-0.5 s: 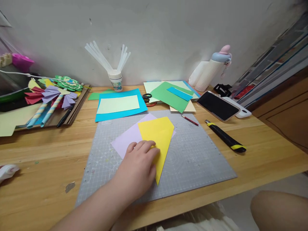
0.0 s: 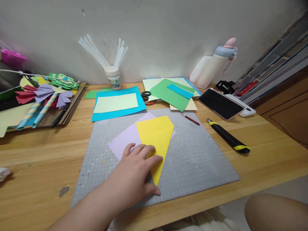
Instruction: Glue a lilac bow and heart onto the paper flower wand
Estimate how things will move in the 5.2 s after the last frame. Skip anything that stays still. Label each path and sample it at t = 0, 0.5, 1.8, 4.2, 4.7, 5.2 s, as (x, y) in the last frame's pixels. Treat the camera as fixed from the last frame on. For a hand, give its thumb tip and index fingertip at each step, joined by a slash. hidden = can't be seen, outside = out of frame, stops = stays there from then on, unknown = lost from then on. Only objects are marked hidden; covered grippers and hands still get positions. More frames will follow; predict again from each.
yellow paper piece: (157, 136) (157, 136) (160, 130) (151, 172) (152, 172) (147, 153)
left hand: (161, 194)/(164, 163) (162, 197)/(164, 160) (162, 162)/(168, 163) (131, 183)/(135, 171) (131, 176)/(136, 171) (132, 169)/(137, 170)

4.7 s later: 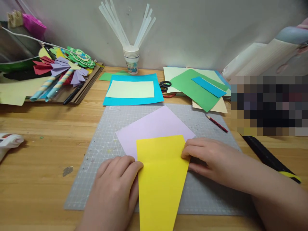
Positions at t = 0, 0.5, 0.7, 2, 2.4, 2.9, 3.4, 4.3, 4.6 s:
yellow paper piece: (160, 175) (157, 152) (151, 146) (149, 143) stops
left hand: (136, 175)/(142, 170) (138, 166)/(143, 168) (142, 161)/(141, 166) (174, 193)/(170, 169) (173, 194)/(170, 170) (174, 195)/(170, 170) (173, 194)/(169, 169) (162, 189)/(151, 165) (162, 188)/(151, 163)

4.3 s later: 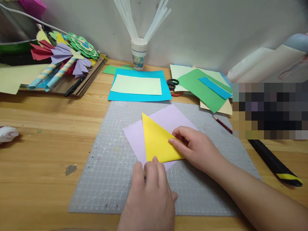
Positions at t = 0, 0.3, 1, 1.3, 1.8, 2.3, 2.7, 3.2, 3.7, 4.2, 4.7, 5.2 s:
yellow paper piece: (157, 142) (157, 142) (163, 143) (164, 143) (164, 141) (165, 140) (170, 138) (164, 134) (158, 133) (164, 125) (172, 149) (174, 149)
left hand: (173, 190)/(161, 164) (172, 188)/(160, 163) (166, 183)/(163, 163) (169, 185)/(159, 162) (169, 185)/(159, 161) (169, 169)/(159, 166) (177, 161)/(178, 143) (187, 184)/(181, 153) (185, 181)/(179, 151) (165, 139)/(152, 104) (155, 150)/(168, 142) (151, 150)/(169, 139)
right hand: (171, 140)/(175, 143) (175, 141)/(172, 134) (172, 191)/(164, 161) (190, 186)/(180, 158) (207, 179)/(194, 157) unknown

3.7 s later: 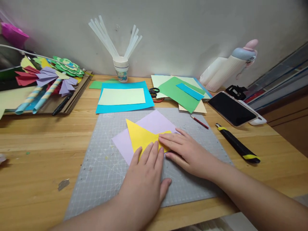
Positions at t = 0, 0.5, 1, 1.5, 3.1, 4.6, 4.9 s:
yellow paper piece: (144, 138) (148, 130) (157, 150) (159, 150) (150, 134) (145, 131) (144, 130)
left hand: (170, 175)/(163, 151) (149, 142)/(133, 115) (143, 153)/(153, 144) (139, 154)/(154, 142) (141, 143)/(143, 147) (147, 164)/(155, 147) (146, 165)/(155, 146)
right hand: (169, 153)/(158, 140) (167, 135)/(166, 134) (177, 145)/(174, 136) (184, 138)/(173, 138) (174, 132)/(175, 137) (165, 131)/(170, 135) (157, 130)/(162, 133)

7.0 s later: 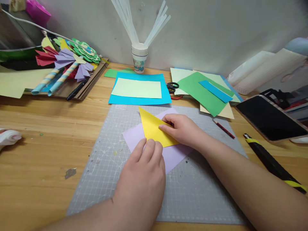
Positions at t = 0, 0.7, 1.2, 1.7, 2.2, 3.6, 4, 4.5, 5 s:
yellow paper piece: (154, 130) (156, 130) (162, 131) (161, 131) (162, 130) (152, 129) (154, 130) (156, 129) (160, 127)
left hand: (157, 167)/(160, 152) (155, 166)/(155, 154) (154, 161)/(156, 149) (154, 161)/(153, 151) (153, 156)/(156, 152) (155, 163)/(164, 143) (155, 163)/(164, 143) (160, 155)/(160, 148) (154, 131)/(151, 119)
right hand: (161, 126)/(165, 130) (167, 123)/(164, 116) (168, 163)/(161, 147) (193, 154)/(181, 144) (207, 148)/(194, 141) (152, 122)/(144, 112) (144, 116)/(138, 108) (172, 134)/(167, 123) (188, 137)/(175, 129)

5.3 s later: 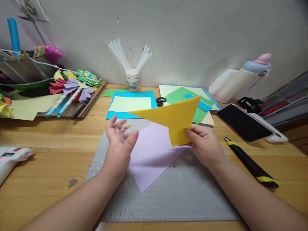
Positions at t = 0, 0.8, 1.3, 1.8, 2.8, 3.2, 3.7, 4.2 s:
yellow paper piece: (176, 117) (169, 144) (171, 142) (164, 139) (167, 151) stops
left hand: (133, 130)/(119, 117) (151, 140)/(149, 144) (152, 142)/(147, 147) (152, 144)/(147, 140) (148, 167)/(151, 169) (162, 190)/(164, 173) (159, 190)/(165, 173) (161, 189)/(165, 172)
right hand: (183, 131)/(176, 128) (178, 145)/(169, 141) (180, 138)/(172, 133) (180, 150)/(177, 122) (172, 143)/(173, 140) (170, 141)/(173, 144) stops

